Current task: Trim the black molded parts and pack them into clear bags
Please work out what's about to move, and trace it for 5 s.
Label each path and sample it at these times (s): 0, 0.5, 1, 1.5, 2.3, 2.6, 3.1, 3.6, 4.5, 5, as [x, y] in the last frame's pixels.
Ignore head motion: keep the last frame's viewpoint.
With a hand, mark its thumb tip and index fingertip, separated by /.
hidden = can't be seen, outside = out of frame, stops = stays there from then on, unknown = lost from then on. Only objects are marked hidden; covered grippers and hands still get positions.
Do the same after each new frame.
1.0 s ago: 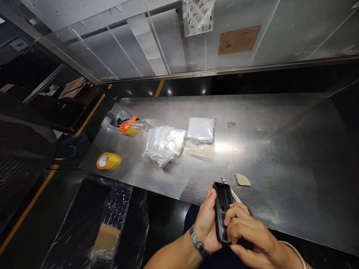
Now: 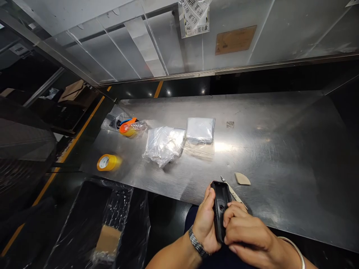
black rectangular molded part: [222, 211] [224, 213] [225, 217] [226, 217] [217, 205] [215, 203] [216, 203] [220, 207] [225, 216] [222, 213]
left hand: [215, 185]/[224, 195] [216, 186]/[224, 193] [221, 189]/[225, 190] [221, 189]/[225, 188] [205, 182]/[205, 173] [202, 182]/[201, 172] [201, 181]/[206, 174] [205, 181]/[224, 191] [213, 186]/[226, 186] [203, 184]/[218, 179]
right hand: [231, 245]/[230, 250] [227, 240]/[227, 237] [223, 232]/[223, 236] [223, 231]/[221, 235] [247, 202]/[243, 199] [238, 208]/[235, 213] [230, 206]/[223, 202] [237, 224]/[225, 205] [232, 224]/[224, 196] [232, 238]/[224, 201]

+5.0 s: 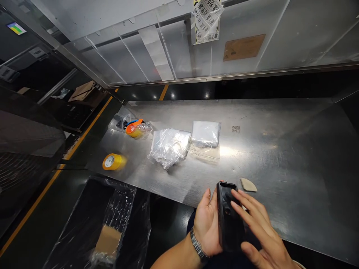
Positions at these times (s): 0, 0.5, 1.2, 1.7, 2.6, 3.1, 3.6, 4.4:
black rectangular molded part: [231, 217] [229, 209] [225, 207] [210, 198] [197, 190] [208, 184] [207, 179] [206, 180]
left hand: [210, 188]/[226, 183] [218, 196]/[211, 178] [213, 196]/[212, 197] [199, 186]/[200, 179] [201, 199]/[195, 177] [205, 187]/[205, 175] [196, 174]/[203, 165] [197, 141]/[200, 140]
right hand: [242, 244]/[234, 205] [233, 226]/[232, 197] [229, 199]/[220, 199] [218, 195]/[213, 192] [221, 190]/[220, 185] [212, 165]/[213, 163] [202, 159]/[202, 155] [204, 144]/[205, 142]

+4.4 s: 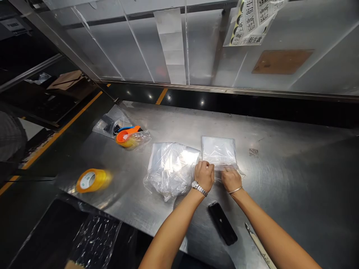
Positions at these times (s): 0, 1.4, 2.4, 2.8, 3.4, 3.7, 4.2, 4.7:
black rectangular molded part: [223, 223] [223, 223] [223, 223] [223, 223] [223, 223] [223, 221] [221, 235] [221, 221]
small clear plastic bag: [220, 172] [233, 253] [220, 239] [216, 234] [201, 206] [197, 198] [206, 202] [194, 199]
left hand: [213, 168]/[216, 166] [236, 243]/[226, 241] unknown
right hand: [218, 169]/[218, 166] [232, 238]/[231, 242] unknown

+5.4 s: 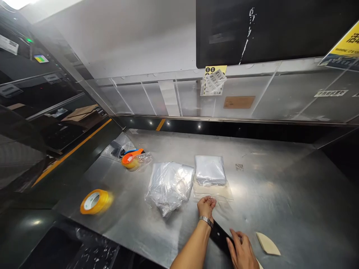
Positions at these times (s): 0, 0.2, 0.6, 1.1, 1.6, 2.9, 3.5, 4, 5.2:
black rectangular molded part: [221, 238] [217, 231] stops
small clear plastic bag: [212, 194] [217, 194] [217, 186] [216, 194] hidden hidden hidden hidden hidden
clear plastic bag: hidden hidden hidden hidden hidden hidden [188, 219] [211, 232] [218, 261]
left hand: [207, 192]/[210, 194] [207, 189]/[210, 191] [211, 193]/[203, 182] [193, 214]/[194, 213] [168, 206]/[157, 199] [184, 216]/[187, 214] [184, 212]/[186, 209] [197, 216]/[198, 217] [213, 241]/[212, 244]
right hand: [227, 238]/[228, 229] [215, 209]/[214, 201] [208, 187]/[212, 182] [213, 209]/[212, 199] [195, 207]/[198, 207] unknown

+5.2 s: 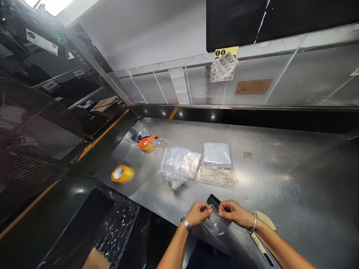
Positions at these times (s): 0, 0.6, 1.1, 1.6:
black rectangular molded part: [219, 208] [219, 208] [220, 209] [220, 227]
clear plastic bag: [215, 223] [211, 206] [192, 202] [193, 200]
left hand: [213, 209]/[212, 211] [206, 209]/[206, 212] [192, 209]/[192, 205] [198, 209]/[197, 208]
right hand: [216, 212]/[221, 217] [213, 206]/[217, 211] [226, 211]/[228, 211] [226, 225]/[227, 229]

